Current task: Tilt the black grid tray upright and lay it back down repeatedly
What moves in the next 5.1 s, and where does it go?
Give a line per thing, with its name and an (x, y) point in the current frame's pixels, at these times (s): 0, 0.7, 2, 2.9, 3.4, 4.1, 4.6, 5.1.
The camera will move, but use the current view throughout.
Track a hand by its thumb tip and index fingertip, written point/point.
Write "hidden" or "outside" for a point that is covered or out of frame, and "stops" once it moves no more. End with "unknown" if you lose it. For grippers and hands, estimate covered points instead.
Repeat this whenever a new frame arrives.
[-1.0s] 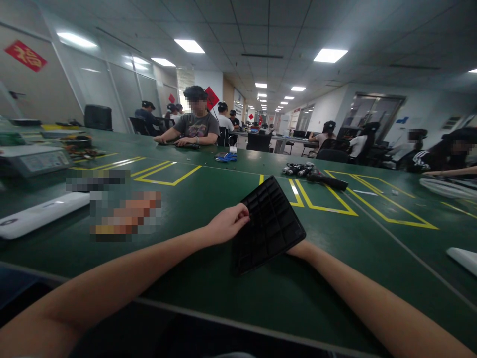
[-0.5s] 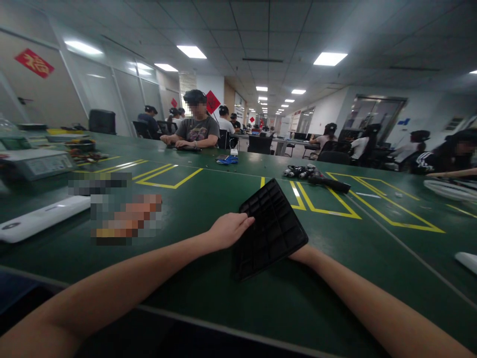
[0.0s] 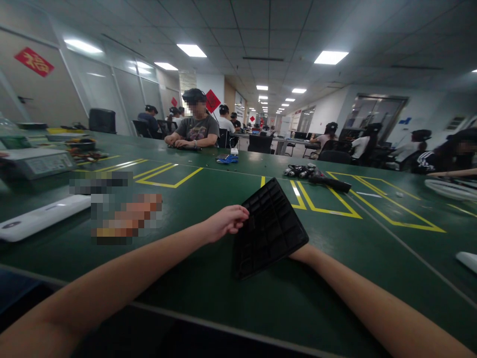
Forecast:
black grid tray: (269, 228) (210, 190) (201, 194) (204, 194) (246, 194) (271, 224) stops
small black plastic holder: hidden (323, 204) (326, 213) (325, 213) (276, 212) hidden hidden hidden
left hand: (249, 219)/(248, 215) (210, 193)/(200, 194) (261, 232)/(261, 229) (206, 193)/(194, 196) (236, 196)/(233, 197) (257, 228)/(255, 219) (249, 213)/(243, 218) (254, 219)/(249, 221)
right hand: (266, 241)/(254, 219) (318, 208)/(319, 198) (322, 213)/(327, 209) (321, 213)/(326, 209) (275, 218)/(274, 205) (264, 232)/(256, 222) (263, 234)/(253, 218) unknown

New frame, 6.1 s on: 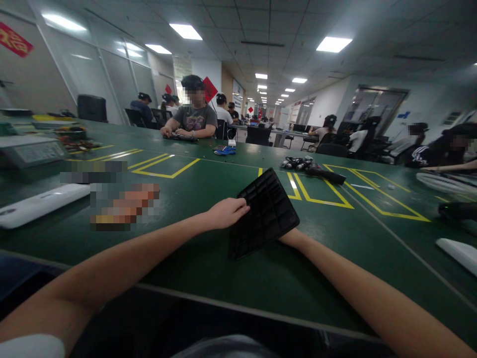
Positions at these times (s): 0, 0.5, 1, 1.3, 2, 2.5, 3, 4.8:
black grid tray: (264, 214) (263, 214) (256, 201) (203, 180) (196, 182) (196, 182) (196, 182) hidden
small black plastic holder: hidden hidden hidden (306, 201) (320, 206) (313, 203) (312, 203) hidden
left hand: (250, 209)/(243, 215) (243, 203)/(242, 203) (242, 204)/(236, 196) (204, 183)/(194, 184) (236, 207)/(246, 207) (255, 225)/(253, 221) (216, 180)/(215, 184) (233, 198)/(233, 194)

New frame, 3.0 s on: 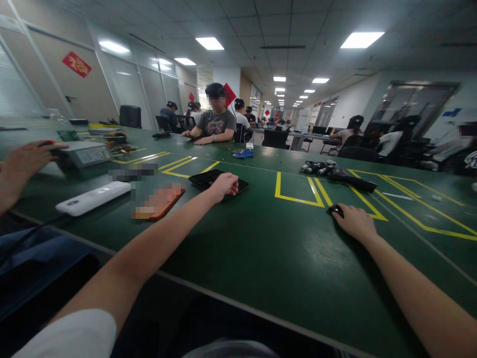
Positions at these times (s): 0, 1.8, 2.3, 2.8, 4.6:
black grid tray: (216, 182) hidden (282, 216) (283, 216) (223, 186)
left hand: (237, 182)/(236, 185) (254, 200)/(253, 196) (267, 212)/(264, 209) (267, 215)/(264, 212) (226, 183)/(216, 185)

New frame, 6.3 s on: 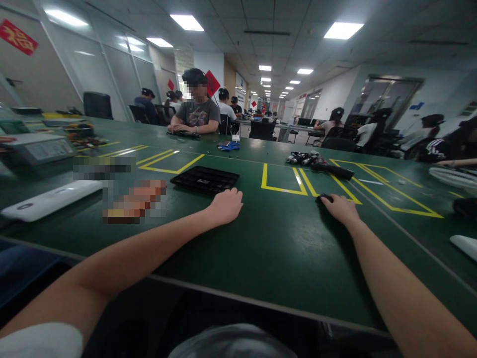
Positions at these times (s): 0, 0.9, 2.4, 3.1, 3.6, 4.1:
black grid tray: (205, 180) (208, 180) (270, 207) stops
left hand: (244, 205)/(240, 202) (211, 179)/(196, 180) (257, 210)/(255, 202) (249, 196)/(249, 200) (247, 205)/(251, 203) (248, 208)/(253, 207)
right hand: (322, 196)/(328, 198) (319, 200)/(328, 198) (265, 217)/(256, 203) (263, 216)/(251, 199) (263, 218)/(255, 201) (265, 217)/(256, 201)

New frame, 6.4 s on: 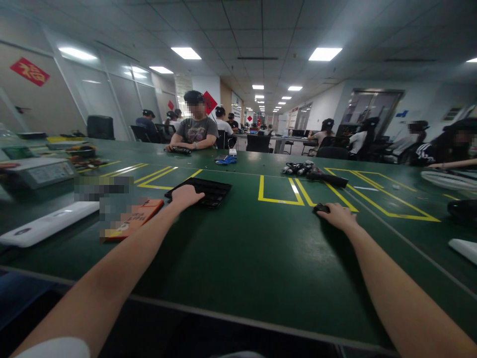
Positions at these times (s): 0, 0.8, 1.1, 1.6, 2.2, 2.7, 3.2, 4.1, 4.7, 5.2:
black grid tray: (200, 192) (200, 193) (200, 193) (200, 193) (204, 194) (204, 194) (261, 210) (267, 221) stops
small black plastic holder: (323, 209) (329, 214) (323, 209) (322, 208) (322, 208) (320, 208) (278, 220) hidden hidden hidden
left hand: (203, 192)/(192, 194) (259, 235)/(267, 228) (271, 262)/(278, 255) (240, 218)/(236, 218) (206, 191)/(198, 195) (204, 197)/(194, 199) (253, 213)/(250, 209) (228, 205)/(231, 200) (254, 220)/(249, 218) (254, 217)/(249, 220)
right hand: (318, 210)/(325, 207) (276, 209)/(276, 198) (319, 204)/(325, 202) (318, 205)/(324, 207) (317, 205)/(323, 207) (313, 210)/(318, 206) (261, 227)/(257, 216) (265, 231)/(256, 208) (263, 231)/(253, 217) (264, 230)/(254, 220)

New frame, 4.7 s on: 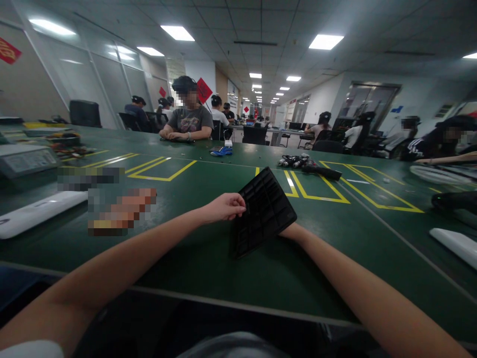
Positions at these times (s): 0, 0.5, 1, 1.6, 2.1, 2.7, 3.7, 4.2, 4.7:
black grid tray: (262, 212) (261, 213) (262, 212) (261, 210) (191, 185) stops
small black plastic holder: hidden hidden hidden hidden (314, 199) (323, 204) (316, 200) stops
left hand: (248, 211)/(244, 209) (249, 208)/(244, 211) (244, 202)/(243, 202) (244, 212)/(242, 202) (196, 182)/(185, 187) (243, 209)/(250, 206) (241, 205)/(238, 205) (199, 172)/(198, 175) (200, 186)/(188, 185)
right hand: (257, 222)/(247, 208) (258, 221)/(249, 211) (258, 221)/(248, 206) (257, 218)/(251, 201) (310, 200)/(314, 194) (250, 219)/(250, 208) (312, 198)/(317, 198) (312, 197)/(317, 197) (310, 201)/(317, 198)

